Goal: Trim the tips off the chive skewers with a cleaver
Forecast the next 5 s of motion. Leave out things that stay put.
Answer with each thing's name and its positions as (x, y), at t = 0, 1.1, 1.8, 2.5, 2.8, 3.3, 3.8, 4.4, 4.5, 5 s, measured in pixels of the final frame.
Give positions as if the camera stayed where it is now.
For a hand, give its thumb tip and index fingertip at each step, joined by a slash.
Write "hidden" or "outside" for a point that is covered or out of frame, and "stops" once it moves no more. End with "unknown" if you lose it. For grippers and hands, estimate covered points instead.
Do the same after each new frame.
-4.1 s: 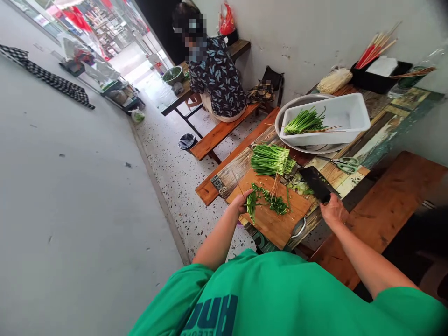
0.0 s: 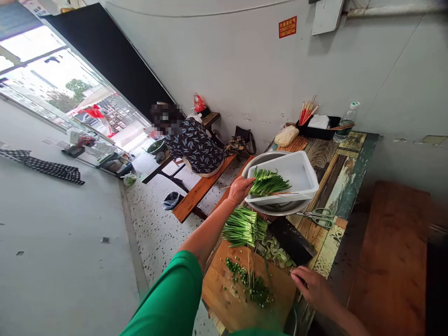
skewer of green chives: hidden (242, 222) (221, 262) (227, 294) (227, 292) (222, 305) (226, 298) stops
left hand: (251, 184)/(256, 179) (245, 238)/(244, 216) (229, 271)/(219, 244) (225, 307)/(226, 306) (224, 303)/(225, 304) (216, 279)/(215, 277) (219, 282)/(222, 276) (223, 277)/(226, 273) stops
right hand: (293, 275)/(291, 282) (248, 263)/(248, 265) (238, 314)/(239, 319) (255, 320)/(257, 323) (256, 319)/(258, 322) (266, 304)/(270, 308) (250, 322)/(251, 317) (251, 315)/(251, 313) stops

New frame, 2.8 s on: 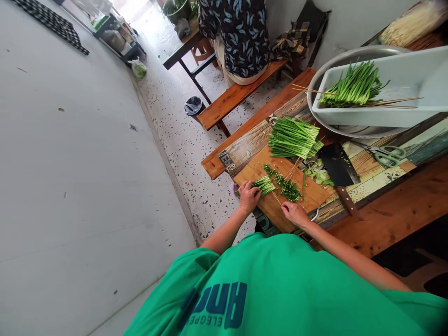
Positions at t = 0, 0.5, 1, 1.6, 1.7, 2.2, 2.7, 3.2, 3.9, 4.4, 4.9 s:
cleaver with dark blade: (339, 169) (339, 169) (339, 169) (339, 169) (339, 169) (339, 169) (339, 169) (339, 170) (325, 191) (279, 197) (279, 197)
skewer of green chives: (261, 187) (260, 192) (259, 190) (259, 190) (259, 190) (260, 190) (260, 191) (260, 190) (262, 196) (250, 203) (249, 203)
left hand: (260, 191)/(260, 192) (258, 174)/(256, 173) (255, 178)/(258, 176) (257, 177)/(260, 176) (257, 177)/(260, 175) (257, 177)/(259, 176) (257, 179)/(262, 179) (269, 193)/(262, 179) (274, 198)/(266, 185) stops
right hand: (283, 207)/(281, 210) (298, 201)/(297, 205) (278, 207)/(277, 206) (279, 204)/(278, 204) (280, 204)/(278, 204) (279, 204)/(278, 204) (279, 204)/(277, 205) (339, 199)/(349, 189) (332, 220)/(333, 211) (293, 218)/(293, 216) (292, 219)/(293, 218)

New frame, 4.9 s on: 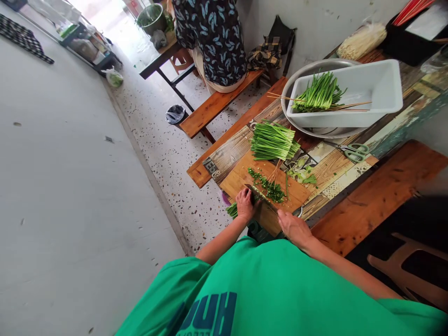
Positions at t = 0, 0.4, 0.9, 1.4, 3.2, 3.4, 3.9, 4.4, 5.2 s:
cleaver with dark blade: (265, 199) (264, 197) (262, 189) (268, 185) (271, 186) (271, 185) (274, 186) (281, 186) (264, 196)
skewer of green chives: (237, 208) (237, 208) (245, 202) (242, 193) (249, 198) (249, 198) (251, 198) (251, 198) (240, 201)
left hand: (259, 201)/(252, 190) (259, 200)/(252, 190) (258, 199)/(251, 186) (247, 197)/(236, 178) (234, 204)/(233, 201) (234, 205)/(234, 203) (239, 192)/(243, 191) (242, 173)/(242, 165) (255, 195)/(253, 188)
right hand: (278, 219)/(279, 218) (279, 218)/(280, 217) (274, 204)/(275, 205) (280, 199)/(281, 200) (283, 200)/(286, 203) (284, 201)/(287, 204) (287, 204)/(292, 208) (292, 207)/(297, 211) (280, 216)/(282, 219)

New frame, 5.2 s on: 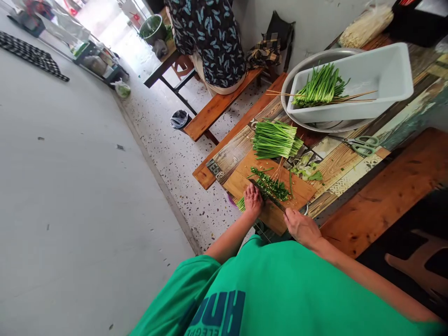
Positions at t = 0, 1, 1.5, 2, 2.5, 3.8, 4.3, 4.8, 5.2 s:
cleaver with dark blade: (268, 195) (268, 194) (268, 189) (270, 180) (261, 178) (258, 189) stops
skewer of green chives: (244, 202) (246, 204) (246, 204) (260, 192) (233, 199) (273, 190) (307, 112) (327, 85) (330, 77)
left hand: (259, 194)/(257, 188) (261, 196)/(260, 189) (265, 197)/(261, 189) (263, 198)/(259, 186) (233, 182)/(232, 179) (269, 168)/(265, 168) (326, 84)/(317, 82) (341, 48)/(317, 37) (275, 140)/(278, 127)
right hand: (284, 215)/(288, 218) (283, 213)/(285, 216) (281, 206)/(281, 207) (283, 198)/(284, 199) (273, 199)/(274, 187) (296, 197)/(298, 200) (374, 116)/(365, 121) (359, 90)/(357, 100) (294, 167)/(292, 167)

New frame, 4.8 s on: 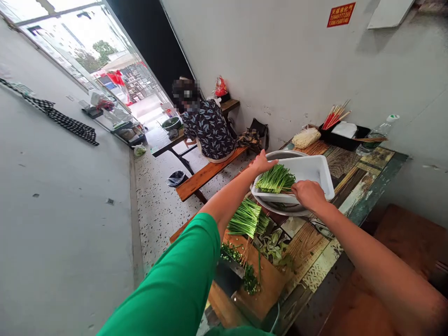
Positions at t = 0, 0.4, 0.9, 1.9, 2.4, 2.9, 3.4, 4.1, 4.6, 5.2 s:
skewer of green chives: hidden (243, 215) (242, 216) (212, 230) (136, 302) outside outside outside outside outside
left hand: (278, 159)/(265, 149) (236, 221)/(239, 209) (216, 267)/(219, 251) (187, 256)/(181, 236) (114, 294)/(107, 285) outside/(60, 332) outside outside outside outside
right hand: (295, 188)/(297, 193) (255, 251)/(255, 249) (248, 243)/(251, 246) (215, 248)/(217, 245) (170, 313)/(159, 314) outside outside outside outside outside

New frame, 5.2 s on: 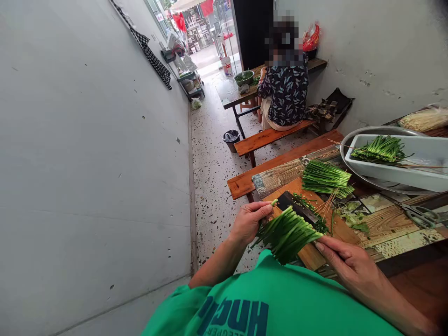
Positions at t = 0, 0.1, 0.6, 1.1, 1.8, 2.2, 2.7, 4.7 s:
cleaver with dark blade: (300, 210) (300, 210) (300, 210) (295, 209) (301, 212) (306, 218) (301, 221) (311, 207)
skewer of green chives: (288, 234) (288, 235) (290, 226) (269, 222) (276, 226) (289, 217) (284, 216) (287, 210)
left hand: (274, 207)/(276, 206) (275, 207)/(276, 206) (284, 204)/(286, 209) (274, 220)/(273, 218) (284, 222)/(280, 222) (290, 218)/(286, 210) (289, 219)/(287, 209) (292, 216)/(281, 198)
right hand: (315, 246)/(304, 241) (317, 246)/(304, 241) (313, 235)/(300, 234) (304, 224)/(296, 224) (313, 234)/(312, 223) (319, 241)/(316, 237) (314, 242)/(311, 234) (322, 223)/(322, 228)

